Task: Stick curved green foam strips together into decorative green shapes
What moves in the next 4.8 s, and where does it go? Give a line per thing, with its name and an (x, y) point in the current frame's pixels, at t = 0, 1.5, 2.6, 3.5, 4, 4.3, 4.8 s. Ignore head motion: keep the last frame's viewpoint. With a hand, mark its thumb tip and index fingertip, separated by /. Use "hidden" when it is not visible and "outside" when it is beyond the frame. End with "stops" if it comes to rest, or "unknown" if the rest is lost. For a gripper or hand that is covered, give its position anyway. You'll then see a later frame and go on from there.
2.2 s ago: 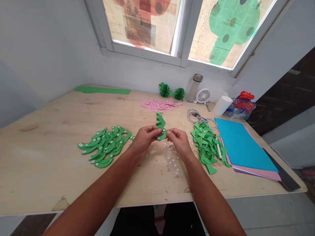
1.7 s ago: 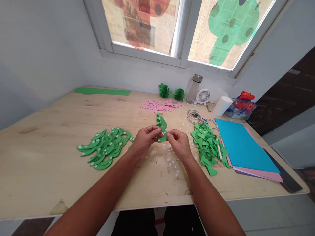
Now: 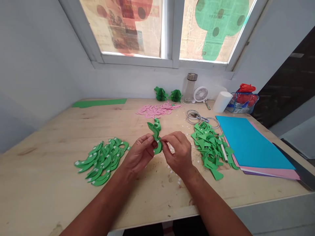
right hand: (164, 142)/(161, 143) (164, 143)/(162, 145) (166, 144)/(163, 145) (173, 136)/(169, 137) (170, 138)/(166, 139) (165, 138)/(162, 141) (158, 142)/(161, 142)

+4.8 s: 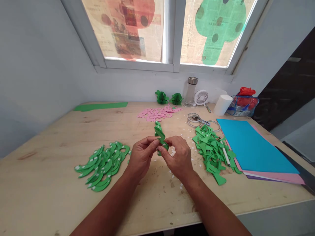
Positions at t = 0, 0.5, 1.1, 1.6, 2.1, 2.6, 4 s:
curved green foam strip: (162, 140) (163, 140) (164, 139) (162, 139) (161, 139) (155, 137) (157, 139)
left hand: (161, 142)/(161, 141) (162, 143)/(162, 142) (162, 142)/(162, 143) (160, 142)/(160, 142) (160, 141)/(159, 143) (154, 138)/(153, 139) (155, 139)/(154, 142)
right hand: (160, 146)/(163, 146) (164, 146)/(164, 145) (164, 145)/(164, 147) (163, 145)/(163, 149) (165, 143)/(162, 149) (172, 142)/(167, 145) (163, 145)/(158, 149)

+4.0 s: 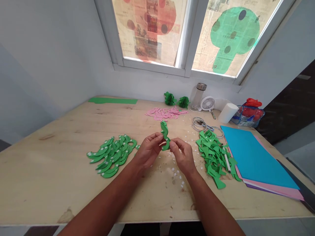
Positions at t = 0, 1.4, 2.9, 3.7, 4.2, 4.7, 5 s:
curved green foam strip: (166, 136) (177, 137) (173, 139) (173, 137) (172, 137) (169, 134) (167, 133)
left hand: (164, 137)/(163, 139) (175, 145)/(175, 140) (171, 142)/(173, 145) (173, 143)/(173, 146) (172, 144)/(173, 147) (171, 142)/(170, 147) (170, 142)/(169, 146)
right hand: (171, 143)/(166, 146) (181, 136)/(178, 144) (176, 139)/(174, 141) (176, 139)/(174, 143) (176, 139)/(174, 143) (173, 144)/(170, 145) (173, 144)/(170, 144)

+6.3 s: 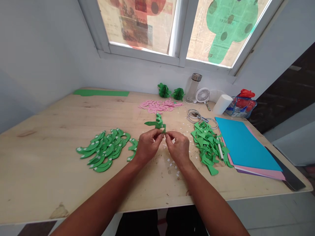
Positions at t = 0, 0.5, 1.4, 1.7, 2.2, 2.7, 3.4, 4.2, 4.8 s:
curved green foam strip: (159, 126) (159, 125) (160, 126) (160, 126) (161, 126) (161, 123) (163, 124) (167, 128) (168, 125)
left hand: (163, 135)/(165, 136) (163, 135)/(165, 136) (163, 136)/(165, 136) (163, 135)/(165, 136) (163, 136)/(165, 137) (162, 133)/(163, 136) (163, 133)/(164, 135) (164, 134)/(166, 138) (159, 130)/(162, 126)
right hand: (168, 136)/(164, 137) (167, 135)/(163, 136) (168, 135)/(164, 138) (168, 136)/(164, 136) (167, 136)/(164, 137) (172, 134)/(170, 138) (172, 131)/(168, 129) (171, 130)/(168, 131) (173, 129)/(170, 130)

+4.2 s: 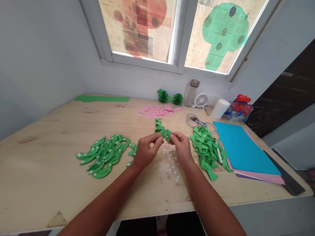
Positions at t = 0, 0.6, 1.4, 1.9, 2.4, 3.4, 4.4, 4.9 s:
curved green foam strip: (166, 133) (167, 130) (167, 130) (169, 129) (173, 129) (174, 129) (173, 131) (171, 132)
left hand: (164, 139)/(165, 143) (159, 135)/(162, 131) (161, 138)/(164, 134) (159, 141)/(166, 134) (161, 143)/(169, 131) (163, 145)/(170, 132) (166, 140)/(167, 137) (168, 143)/(169, 140)

